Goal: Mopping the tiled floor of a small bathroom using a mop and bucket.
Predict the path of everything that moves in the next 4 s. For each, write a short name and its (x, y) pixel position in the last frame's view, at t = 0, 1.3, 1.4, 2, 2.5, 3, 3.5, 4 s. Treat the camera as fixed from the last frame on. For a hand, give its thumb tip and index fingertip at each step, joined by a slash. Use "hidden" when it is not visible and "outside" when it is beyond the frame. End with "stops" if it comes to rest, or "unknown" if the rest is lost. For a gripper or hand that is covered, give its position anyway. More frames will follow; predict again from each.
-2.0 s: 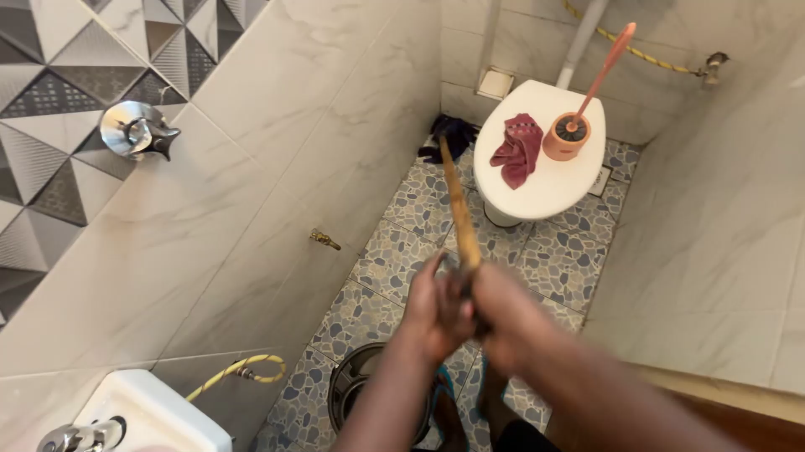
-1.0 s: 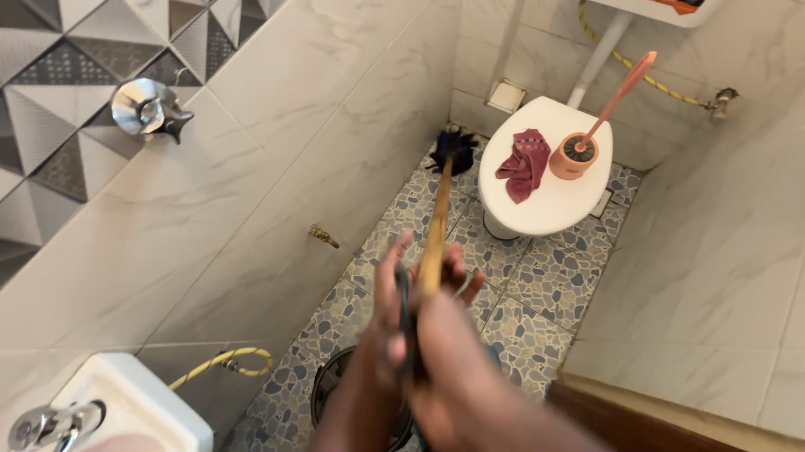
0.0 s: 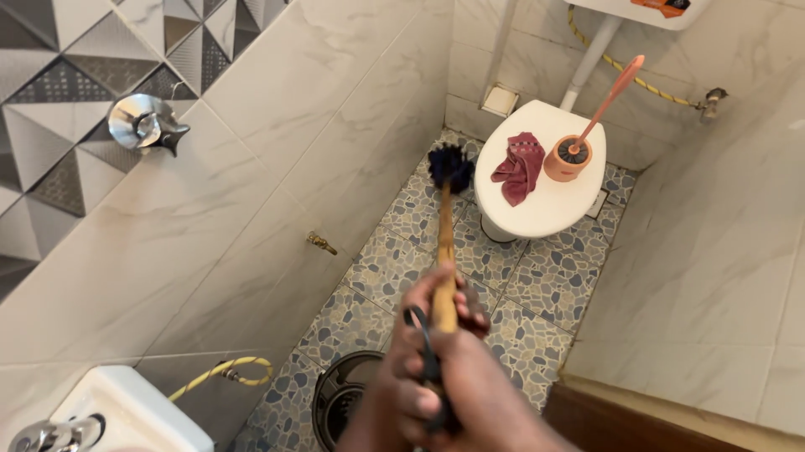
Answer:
wooden-handled mop with dark blue head: (445, 245) (465, 190) (472, 185) (461, 223) (479, 242) (483, 225) (467, 291) (425, 290)
left hand: (429, 358)/(445, 271) (436, 292)/(462, 292) (434, 294)/(458, 294) (463, 285)/(475, 279) (450, 295)/(479, 300) (457, 315)/(480, 319) (452, 294)/(490, 316) (443, 310)/(450, 327)
right hand: (418, 334)/(422, 317) (485, 224)/(488, 223) (498, 219)/(500, 216) (456, 255)/(449, 256) (482, 308)/(478, 306) (490, 289)/(497, 291) (470, 430)/(463, 420) (459, 441)/(450, 419)

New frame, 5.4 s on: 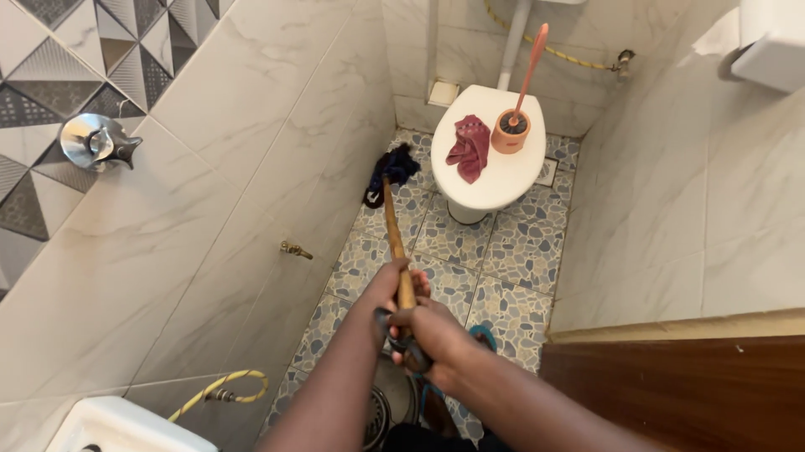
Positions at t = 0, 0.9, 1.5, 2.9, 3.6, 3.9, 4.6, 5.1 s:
wooden-handled mop with dark blue head: (395, 239) (430, 181) (464, 151) (355, 208) (324, 255) (354, 256) (242, 313) (166, 440)
left hand: (410, 258)/(418, 273) (427, 245)/(458, 245) (440, 217)/(460, 223) (361, 200)/(379, 204) (284, 197)/(284, 219) (386, 311)/(339, 304) (227, 230)/(275, 284) (51, 345)/(107, 312)
right hand: (397, 316)/(400, 309) (447, 221)/(447, 226) (507, 178)/(502, 181) (322, 236)/(303, 254) (364, 303)/(360, 295) (340, 279)/(342, 260) (146, 136)/(97, 191) outside

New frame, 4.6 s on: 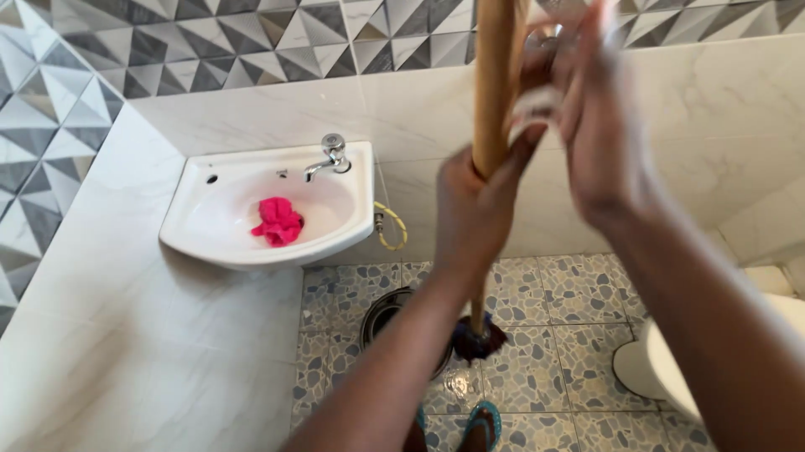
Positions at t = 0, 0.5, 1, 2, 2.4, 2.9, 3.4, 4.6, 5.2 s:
wooden-handled mop with dark blue head: (488, 176) (425, 174) (414, 216) (433, 232) (426, 268) (451, 247) (469, 257) (482, 256) (425, 280)
left hand: (548, 131)/(515, 185) (456, 90)/(470, 102) (441, 191)/(446, 188) (465, 233)/(460, 241) (437, 317)/(427, 306) (438, 322)/(424, 312) (465, 337)/(446, 336) (487, 262)/(463, 264) (440, 255)/(418, 257)
right hand: (612, 45)/(540, 47) (448, 93)/(400, 81) (415, 184)/(396, 204) (414, 247)/(411, 232) (402, 320)/(411, 295) (432, 304)/(433, 289) (458, 316)/(449, 304) (407, 156)/(481, 162) (461, 290)/(420, 276)

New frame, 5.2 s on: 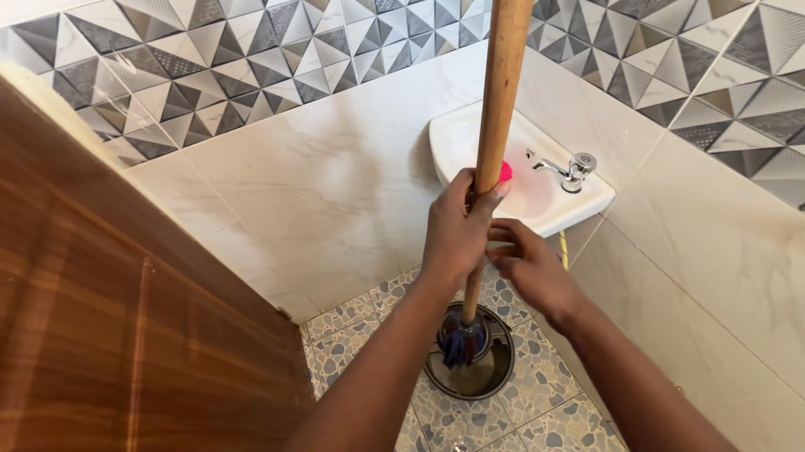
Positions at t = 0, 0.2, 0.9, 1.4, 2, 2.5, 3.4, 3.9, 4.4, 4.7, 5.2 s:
wooden-handled mop with dark blue head: (484, 195) (489, 195) (484, 195) (489, 199) (487, 189) (480, 195) (480, 190) (467, 203) (466, 185) (474, 200) (491, 165)
left hand: (507, 185)/(497, 185) (511, 190)/(503, 187) (504, 196)/(499, 192) (507, 202)/(502, 201) (501, 197)/(496, 192) (495, 199)/(492, 199) (498, 176)/(490, 180) (487, 199)/(477, 222) (482, 166)/(470, 187) (488, 215)/(484, 215) (525, 134)/(512, 157)
right hand: (498, 252)/(489, 223) (480, 245)/(479, 207) (483, 239)/(480, 220) (488, 242)/(487, 225) (479, 229)/(480, 205) (479, 239)/(478, 219) (477, 230)/(476, 217) (456, 259)/(458, 239) (452, 241)/(465, 241) (455, 258)/(455, 253) (486, 236)/(490, 232)

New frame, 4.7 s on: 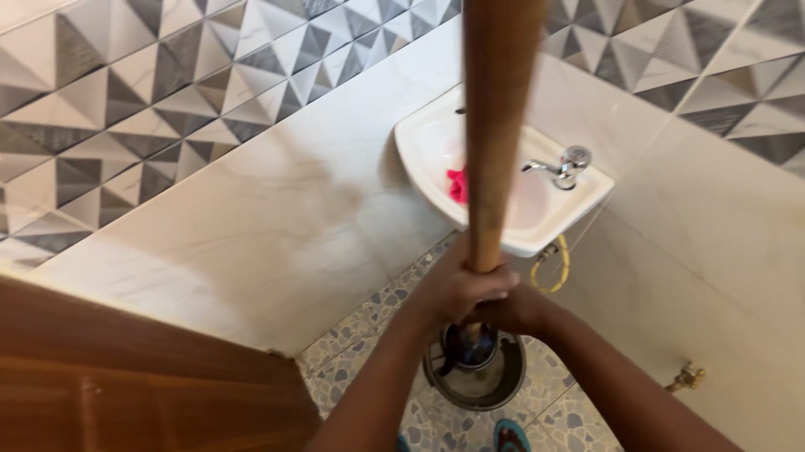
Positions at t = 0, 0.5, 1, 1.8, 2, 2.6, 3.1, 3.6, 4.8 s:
wooden-handled mop with dark blue head: (484, 245) (501, 201) (507, 212) (513, 195) (494, 207) (495, 156) (480, 177) (504, 176) (479, 174)
left hand: (514, 283)/(507, 279) (555, 177)/(538, 207) (562, 194)/(551, 212) (571, 148)/(552, 197) (532, 177)/(529, 209) (550, 111)/(550, 146) (535, 146)/(510, 187) (544, 168)/(519, 192) (511, 142)/(512, 171)
right hand: (467, 308)/(465, 298) (500, 276)/(502, 268) (506, 296)/(502, 284) (485, 258)/(467, 243) (478, 253)/(466, 236) (467, 251)/(455, 218) (461, 228)/(457, 193) (465, 228)/(474, 192) (472, 246)/(453, 241)

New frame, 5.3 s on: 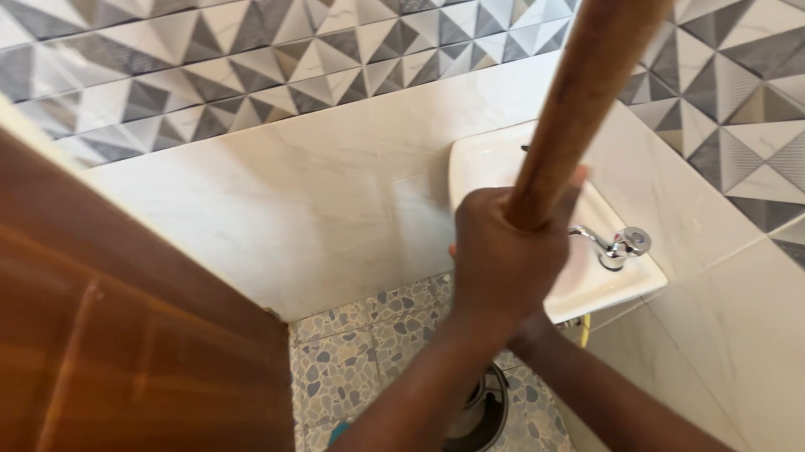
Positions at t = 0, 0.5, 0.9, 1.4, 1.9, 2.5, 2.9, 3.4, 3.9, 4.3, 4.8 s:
wooden-handled mop with dark blue head: (528, 216) (531, 225) (527, 229) (499, 246) (537, 211) (515, 202) (529, 222) (500, 269) (513, 323) (467, 432) (358, 422)
left hand: (591, 190)/(580, 222) (573, 234)/(548, 253) (568, 241)/(538, 260) (560, 252)/(537, 273) (605, 178)/(582, 216) (586, 177)/(528, 236) (581, 238)/(545, 261) (554, 289)/(527, 312) (461, 395)/(457, 354) (483, 433)/(451, 377) (378, 402)/(341, 368)
right hand: (457, 282)/(454, 241) (477, 261)/(496, 229) (477, 266)/(491, 237) (472, 251)/(479, 228) (451, 286)/(460, 260) (464, 255)/(451, 231) (478, 263)/(495, 225) (456, 293)/(477, 255) (475, 335)/(477, 330) (370, 428)/outside outside

